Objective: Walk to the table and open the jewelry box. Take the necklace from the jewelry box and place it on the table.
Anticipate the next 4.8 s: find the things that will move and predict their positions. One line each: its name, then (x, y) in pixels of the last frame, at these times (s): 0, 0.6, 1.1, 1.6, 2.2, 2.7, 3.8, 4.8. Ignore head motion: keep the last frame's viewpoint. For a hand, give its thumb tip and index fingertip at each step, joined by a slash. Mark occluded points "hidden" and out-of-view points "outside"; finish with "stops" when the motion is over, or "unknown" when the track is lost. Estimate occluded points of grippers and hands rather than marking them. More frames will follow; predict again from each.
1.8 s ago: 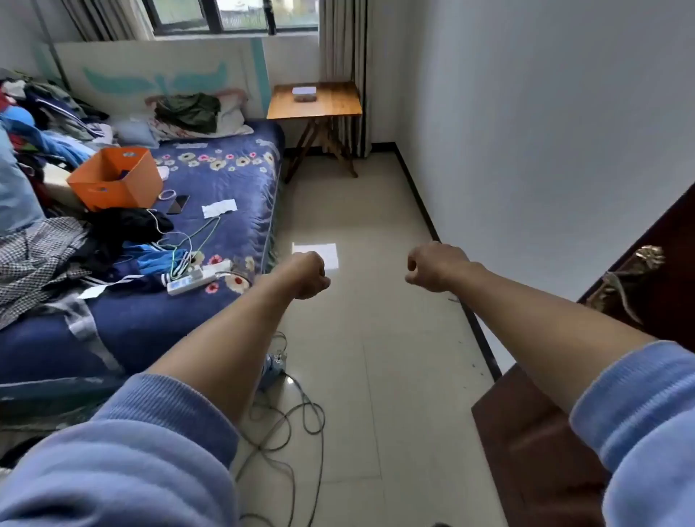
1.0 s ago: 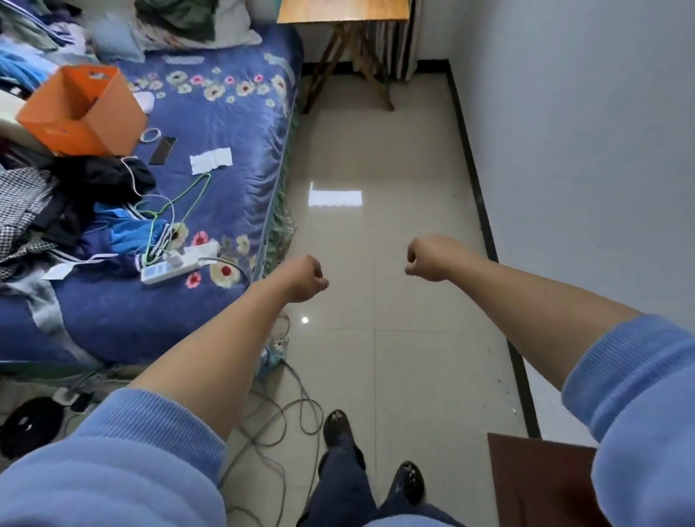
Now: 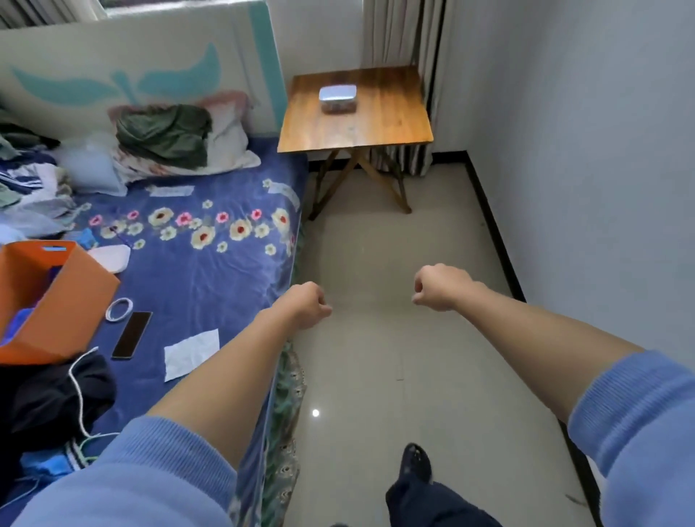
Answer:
left hand: (328, 308)/(318, 314) (286, 173)/(282, 179) (310, 115)/(308, 121) (312, 101)/(309, 108) (318, 92)/(317, 94) (322, 94)/(324, 98) (319, 100)/(323, 104) (320, 99)/(322, 107)
right hand: (416, 297)/(421, 295) (347, 164)/(351, 166) (358, 114)/(362, 116) (351, 93)/(356, 96) (351, 88)/(355, 91) (350, 93)/(356, 97) (352, 82)/(356, 84) (352, 98)/(350, 103)

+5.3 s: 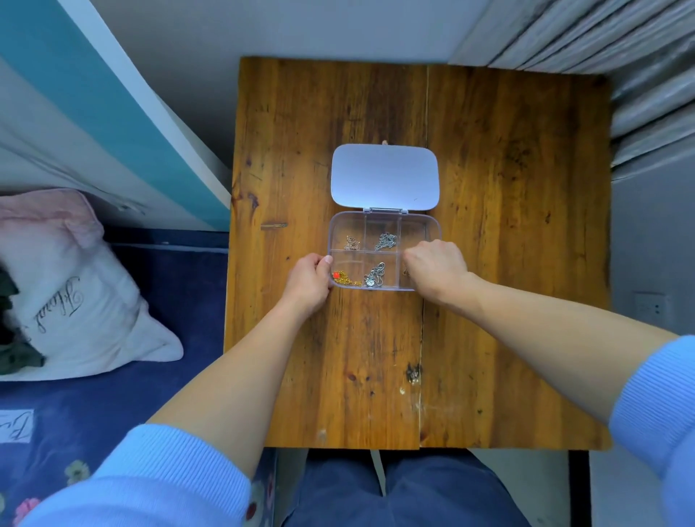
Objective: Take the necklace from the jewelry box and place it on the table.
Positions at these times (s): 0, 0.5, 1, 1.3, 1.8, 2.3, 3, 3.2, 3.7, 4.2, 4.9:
silver necklace with small round pendant: hidden (421, 278) (465, 321) (463, 311) (437, 316) (321, 334) (273, 335) (273, 347) stops
left hand: (328, 255)/(332, 270) (331, 261)/(335, 259) (439, 296)/(446, 289) (443, 292)/(429, 292) (384, 284)/(383, 311) (265, 279)/(266, 281) (274, 265)/(270, 266) (276, 263)/(268, 257) (318, 248)/(315, 268) (329, 244)/(325, 262) (332, 244)/(329, 260)
right hand: (426, 266)/(417, 273) (445, 290)/(449, 289) (478, 339)/(477, 337) (500, 343)/(493, 341) (498, 342)/(492, 340) (374, 396)/(376, 402) (263, 401)/(275, 418) (279, 395)/(291, 405) (389, 274)/(380, 268) (347, 269)/(337, 271) (343, 293)/(354, 287)

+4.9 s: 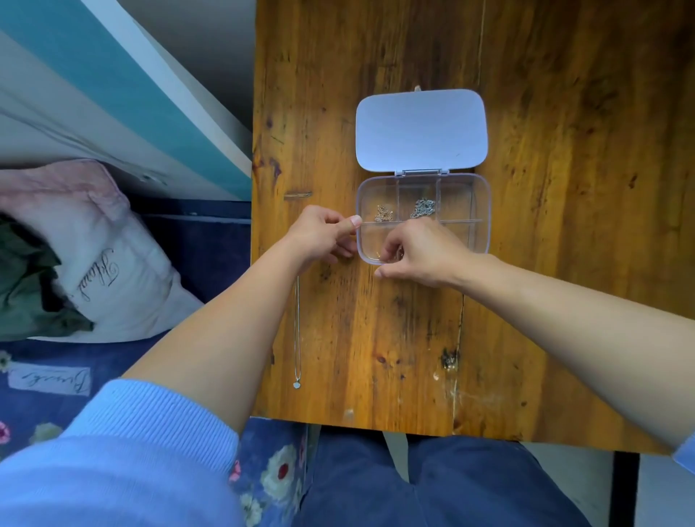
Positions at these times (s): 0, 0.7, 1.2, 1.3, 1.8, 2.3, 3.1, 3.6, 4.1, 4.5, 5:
gold necklace with red pendant: hidden (398, 263) (393, 302) (399, 314) (408, 333) (358, 335) (343, 321) stops
silver necklace with white oval pendant: (410, 251) (410, 251) (410, 251) (410, 251) (410, 251) (410, 251) (410, 251) (410, 251) (420, 246) (429, 240) (484, 259)
left hand: (361, 216)/(357, 234) (359, 216)/(356, 235) (337, 286)/(345, 310) (346, 288)/(351, 311) (415, 285)/(409, 297) (343, 278)/(345, 282) (342, 237)/(340, 239) (362, 195)/(357, 205) (370, 177)/(368, 188) (372, 178)/(368, 180) (467, 247)/(476, 232)
right hand: (373, 271)/(385, 264) (390, 268)/(395, 262) (392, 329)/(394, 323) (399, 334)/(403, 330) (406, 364)/(411, 364) (372, 391)/(377, 395) (342, 381)/(357, 384) (426, 250)/(406, 238) (416, 256)/(408, 251) (441, 233)/(442, 231) (496, 280)/(493, 270)

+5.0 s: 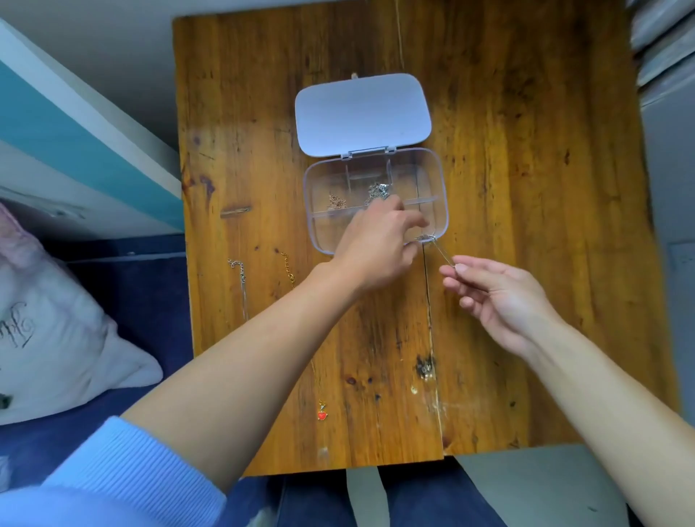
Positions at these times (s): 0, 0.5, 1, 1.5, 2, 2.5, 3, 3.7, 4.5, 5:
silver necklace with white oval pendant: (439, 249) (449, 245) (434, 241) (349, 284) (352, 344) (362, 346) stops
silver necklace with sparkly pendant: (379, 191) (379, 191) (379, 191) (379, 191) (379, 191) (379, 191) (379, 191) (388, 199) (400, 209) (428, 249)
left hand: (419, 237)/(426, 222) (428, 236)/(415, 237) (358, 262)/(356, 266) (268, 252)/(273, 253) (317, 273)/(329, 272) (330, 273)/(336, 274) (312, 214)/(307, 219) (311, 214)/(314, 222) (329, 193)/(328, 187) (406, 216)/(416, 218)
right hand: (455, 269)/(451, 260) (477, 253)/(470, 246) (514, 212)/(497, 200) (429, 310)/(423, 307) (379, 419)/(382, 428) (373, 412)/(386, 424) (412, 217)/(406, 218) (398, 220)/(385, 219) (423, 209)/(422, 209) (443, 260)/(443, 256)

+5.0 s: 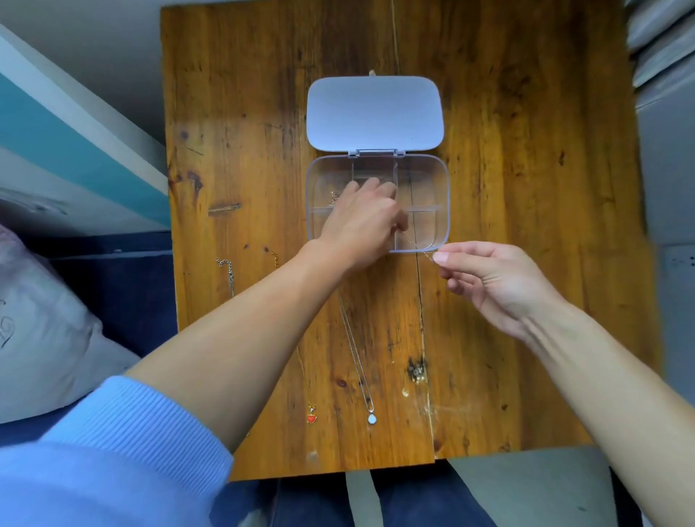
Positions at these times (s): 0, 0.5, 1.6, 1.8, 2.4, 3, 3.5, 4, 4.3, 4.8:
silver necklace with sparkly pendant: (421, 250) (403, 244) (403, 346) stops
thin rose-gold necklace: (333, 198) (333, 198) (333, 198) (333, 198) (333, 198) (333, 205) (363, 204) (438, 253) (465, 241) (482, 246)
left hand: (400, 216)/(409, 218) (377, 205)/(374, 232) (386, 279)/(382, 278) (391, 281)/(379, 276) (310, 229)/(307, 235) (312, 235)/(307, 240) (319, 214)/(319, 208) (411, 229)/(416, 230) (421, 243)/(419, 245) (406, 190)/(398, 232)
right hand: (436, 262)/(436, 257) (427, 283)/(423, 281) (416, 407)/(425, 418) (415, 409)/(429, 420) (353, 189)/(350, 187) (335, 202)/(335, 195) (401, 198)/(405, 198) (459, 259)/(451, 258) (500, 225)/(495, 231) (544, 260)/(536, 259)

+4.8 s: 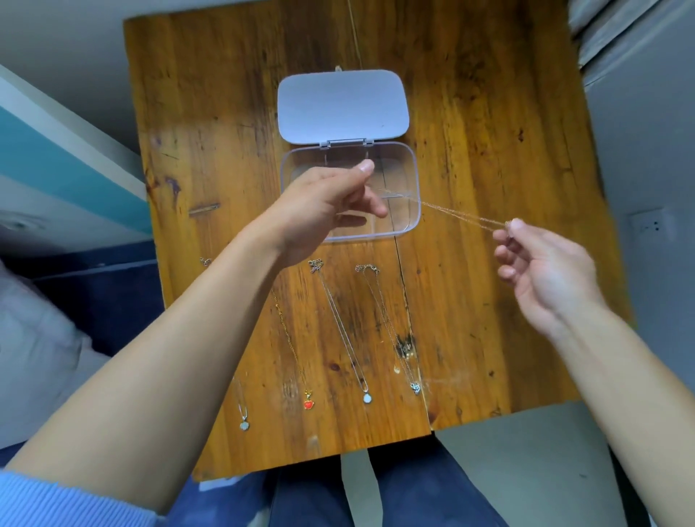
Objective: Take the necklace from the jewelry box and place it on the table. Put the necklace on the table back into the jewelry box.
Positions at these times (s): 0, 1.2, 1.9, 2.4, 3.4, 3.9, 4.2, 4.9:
silver necklace with small round pendant: (239, 397) (239, 397) (239, 397) (239, 397) (239, 397) (239, 397) (171, 365) (139, 181)
silver necklace with white oval pendant: (341, 329) (341, 329) (341, 315) (353, 259) (373, 204) (381, 182) stops
thin rose-gold necklace: (445, 211) (443, 306) (388, 362) stops
left hand: (374, 169)/(369, 208) (396, 248)/(380, 250) (262, 325)/(255, 329) (274, 250)/(264, 246) (289, 225)/(276, 217) (235, 341)/(222, 357) (227, 341)/(220, 352) (221, 114)/(215, 126)
right hand: (509, 226)/(502, 226) (445, 351)/(450, 350) (331, 325)/(341, 332) (356, 245)/(355, 259) (364, 171)/(358, 167) (308, 237)/(308, 234) (310, 237)/(311, 236) (360, 228)/(359, 229)

